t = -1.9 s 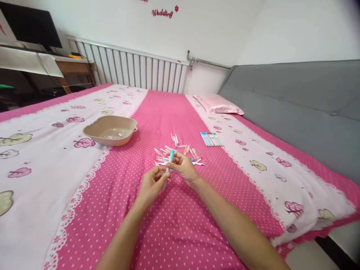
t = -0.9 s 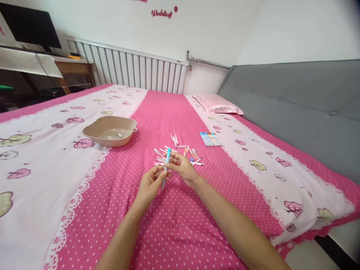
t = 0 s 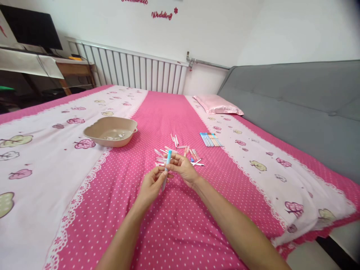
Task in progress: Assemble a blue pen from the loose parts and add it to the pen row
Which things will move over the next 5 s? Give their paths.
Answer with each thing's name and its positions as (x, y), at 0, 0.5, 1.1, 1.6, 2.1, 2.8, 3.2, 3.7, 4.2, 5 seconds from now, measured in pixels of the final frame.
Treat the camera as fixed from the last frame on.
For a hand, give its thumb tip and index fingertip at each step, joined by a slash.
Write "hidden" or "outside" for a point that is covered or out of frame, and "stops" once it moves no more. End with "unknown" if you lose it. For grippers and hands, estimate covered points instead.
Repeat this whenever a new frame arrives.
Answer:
small blue pen end cap: (192, 160) (192, 160) (192, 160) (192, 160) (192, 160) (190, 157) (183, 149) (179, 149) (176, 152) (173, 153)
left hand: (170, 170)/(171, 170) (168, 170)/(172, 170) (172, 173)/(172, 174) (173, 177)/(166, 177) (166, 169)/(164, 171) (166, 170)/(164, 170) (168, 172)/(165, 172) stops
right hand: (166, 168)/(165, 157) (167, 165)/(161, 156) (166, 169)/(163, 161) (162, 171)/(160, 162) (195, 157)/(190, 156) (191, 158)/(186, 157) (181, 151)/(179, 146) (179, 152)/(178, 144) (176, 153)/(175, 149) (175, 154)/(171, 149)

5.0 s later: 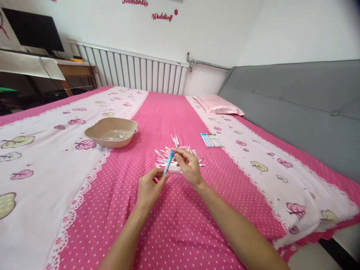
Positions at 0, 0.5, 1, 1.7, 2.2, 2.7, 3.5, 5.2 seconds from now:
light blue pen: (167, 167) (167, 168) (151, 164) (147, 166) (149, 165) (146, 163) (142, 171) hidden
small blue pen end cap: (173, 154) (172, 154) (147, 150) (142, 150) (143, 147) (136, 147) (126, 161) hidden
left hand: (169, 174)/(166, 174) (170, 175)/(164, 176) (159, 168)/(152, 173) (158, 169)/(149, 169) (153, 166)/(150, 166) (152, 164)/(147, 163) (131, 158)/(130, 158) (155, 161)/(151, 165)
right hand: (175, 155)/(171, 150) (174, 156)/(171, 152) (162, 169)/(160, 167) (152, 189)/(156, 185) (150, 187)/(155, 182) (152, 183)/(156, 180) (154, 185)/(156, 184) unknown

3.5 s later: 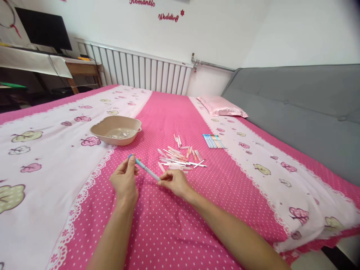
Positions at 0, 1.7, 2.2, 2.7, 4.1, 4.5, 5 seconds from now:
light blue pen: (146, 169) hidden (204, 140) stops
small blue pen end cap: (131, 157) hidden (201, 134) stops
left hand: (136, 156)/(134, 156) (158, 159)/(154, 163) (159, 160)/(154, 163) (159, 160)/(154, 164) (159, 182)/(148, 170) (160, 196)/(151, 179) (160, 196)/(151, 179)

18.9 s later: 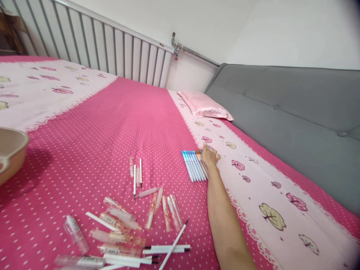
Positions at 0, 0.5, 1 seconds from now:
right hand: (206, 144)/(199, 152) (238, 139)/(220, 134) (256, 179)/(247, 175)

